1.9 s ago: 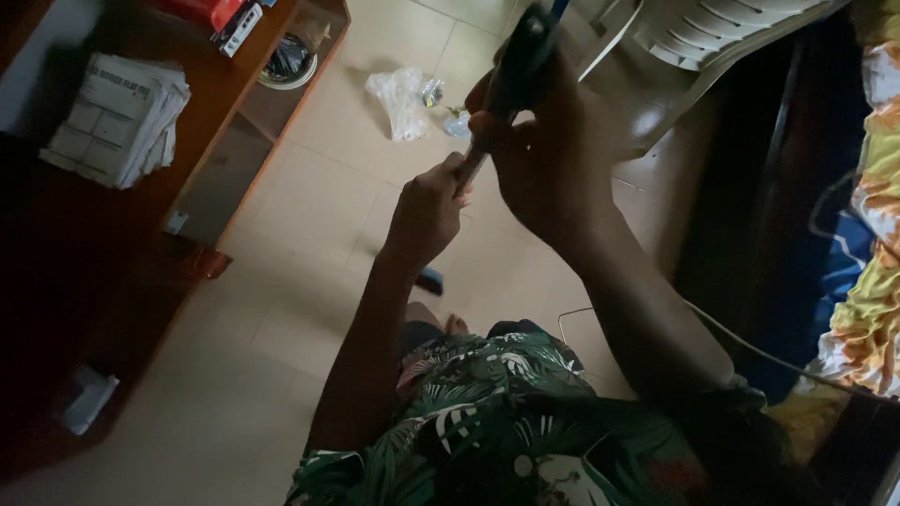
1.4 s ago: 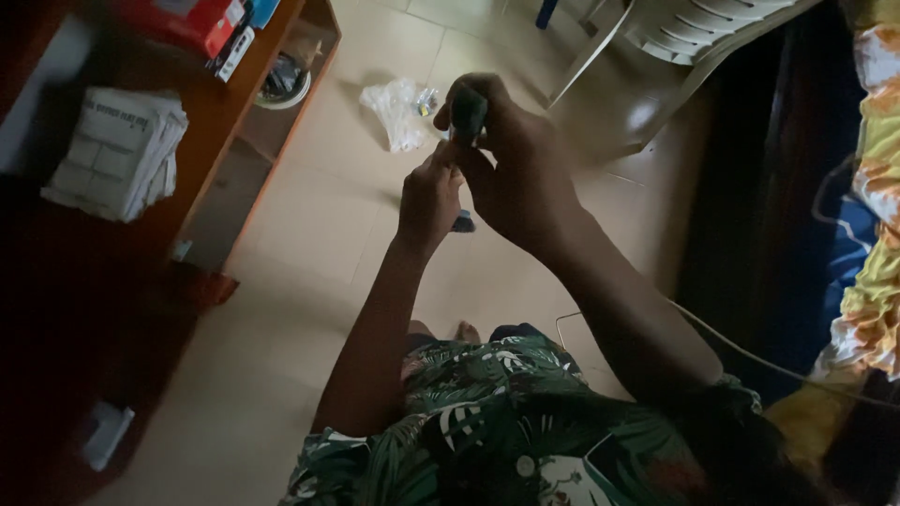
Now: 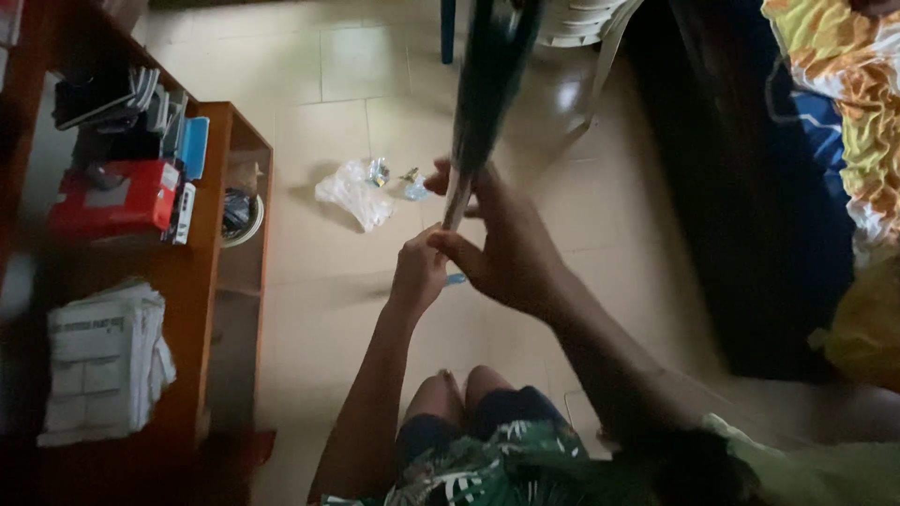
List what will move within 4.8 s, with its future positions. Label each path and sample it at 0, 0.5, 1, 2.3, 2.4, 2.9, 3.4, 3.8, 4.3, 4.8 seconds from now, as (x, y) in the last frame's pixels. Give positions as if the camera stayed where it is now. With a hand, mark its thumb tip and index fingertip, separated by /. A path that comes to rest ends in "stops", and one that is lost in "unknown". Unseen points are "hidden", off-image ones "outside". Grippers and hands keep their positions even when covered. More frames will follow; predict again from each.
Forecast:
long-handled broom with blue head: (451, 221) (440, 227) (437, 219) (432, 211) (433, 211) (427, 207) (424, 187) (428, 166) (434, 212) (434, 244)
left hand: (449, 248)/(451, 239) (444, 237)/(452, 230) (439, 228)/(445, 221) (438, 227)/(438, 202) (438, 226)/(438, 203) (431, 221)/(434, 196) (427, 203)/(428, 179) (422, 196)/(436, 186) (447, 241)/(440, 233) (449, 271)/(436, 253)
right hand: (428, 238)/(441, 152) (430, 245)/(437, 199) (432, 233)/(434, 205) (436, 221)/(429, 199) (437, 221)/(429, 198) (432, 217)/(422, 194) (427, 197)/(416, 174) (409, 174)/(410, 125) (394, 149)/(413, 56) (409, 127)/(436, 81)

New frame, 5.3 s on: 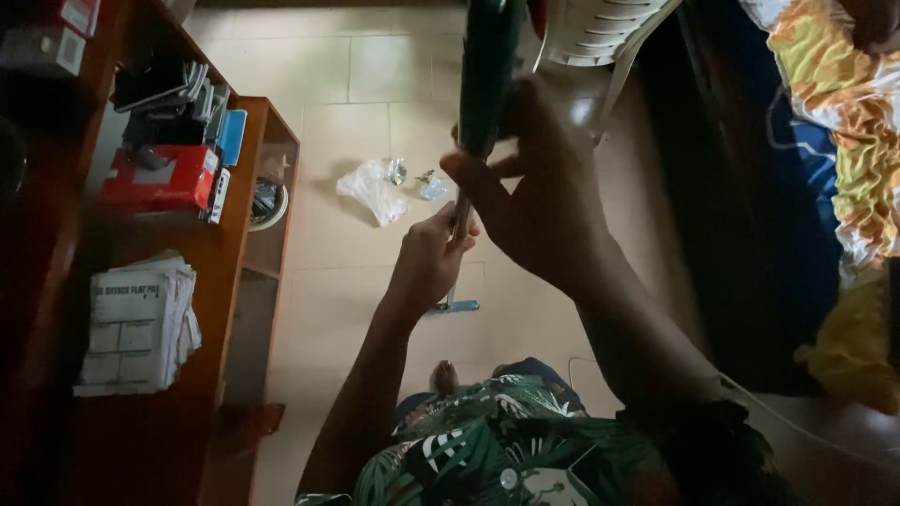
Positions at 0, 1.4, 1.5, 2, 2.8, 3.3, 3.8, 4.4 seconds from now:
long-handled broom with blue head: (461, 225) (548, 243) (549, 247) (575, 262) (477, 258) (433, 255) (402, 244) (365, 238)
left hand: (473, 237)/(468, 226) (522, 242)/(519, 235) (525, 243)/(527, 231) (542, 260)/(540, 253) (471, 267)/(466, 264) (444, 243)/(445, 235) (421, 243)/(414, 217) (378, 247)/(377, 236)
right hand: (450, 160)/(471, 119) (583, 262)/(601, 236) (581, 267)/(597, 245) (622, 245)/(669, 194) (485, 266)/(504, 232) (432, 277)/(430, 250) (379, 197)/(392, 153) (343, 184)/(354, 150)

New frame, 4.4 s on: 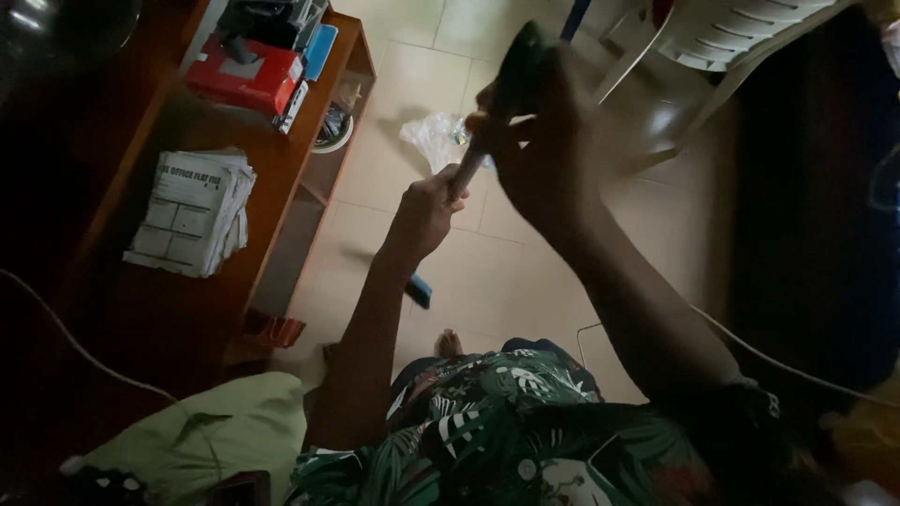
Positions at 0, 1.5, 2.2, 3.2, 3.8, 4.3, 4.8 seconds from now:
long-handled broom with blue head: (460, 180) (451, 151) (504, 153) (629, 61) (618, 55) (614, 40) (627, 45)
left hand: (457, 196)/(459, 184) (471, 159)/(476, 144) (496, 184)/(501, 164) (599, 111)/(594, 89) (588, 95)/(587, 72) (582, 71)/(582, 59) (592, 92)/(591, 69)
right hand: (472, 113)/(502, 77) (439, 151)/(448, 118) (505, 132)/(532, 107) outside (665, 3)/outside (650, 10)/outside outside

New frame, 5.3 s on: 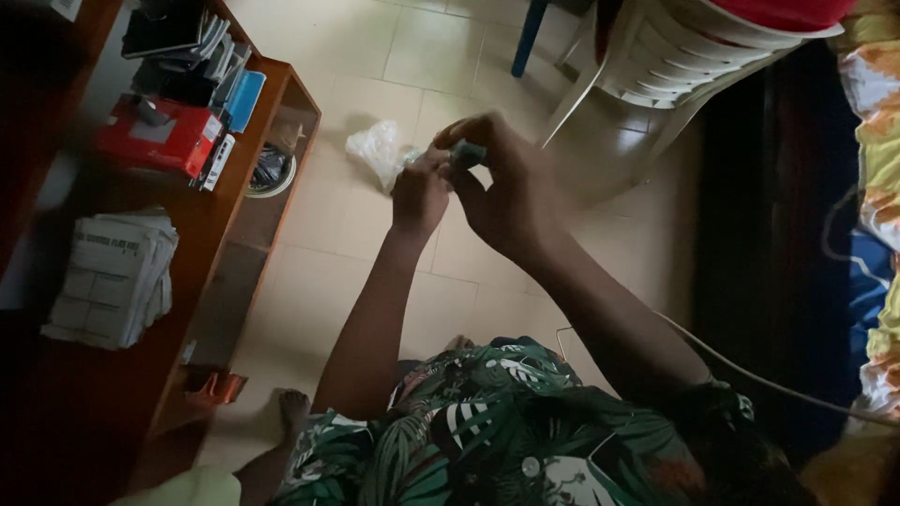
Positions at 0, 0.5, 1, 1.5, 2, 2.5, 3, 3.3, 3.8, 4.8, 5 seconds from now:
long-handled broom with blue head: (447, 160) (452, 152) (447, 201) (429, 191) (407, 173) (340, 182) (294, 162) (255, 139) (232, 152) (238, 139) (243, 132)
crumpled white plastic bag: (375, 149) (354, 128) (358, 122) stops
shiny foil wrapper: (411, 157) (390, 152) (401, 153) stops
left hand: (448, 169)/(449, 151) (452, 175)/(461, 162) (450, 213)/(451, 195) (438, 188)/(437, 187) (423, 183)/(418, 168) (368, 195)/(366, 178) (330, 176)/(329, 167) (299, 162)/(300, 134) (280, 172)/(277, 150) (280, 160)/(277, 150) (288, 146)/(291, 142)
right hand: (441, 164)/(458, 138) (443, 157)/(471, 119) (439, 162)/(465, 124) (421, 203)/(426, 179) (398, 154)/(404, 86) (335, 70)/outside (252, 99)/(249, 54) (191, 119)/(166, 62) (203, 42)/outside (186, 94)/(190, 54) (179, 101)/(171, 54)

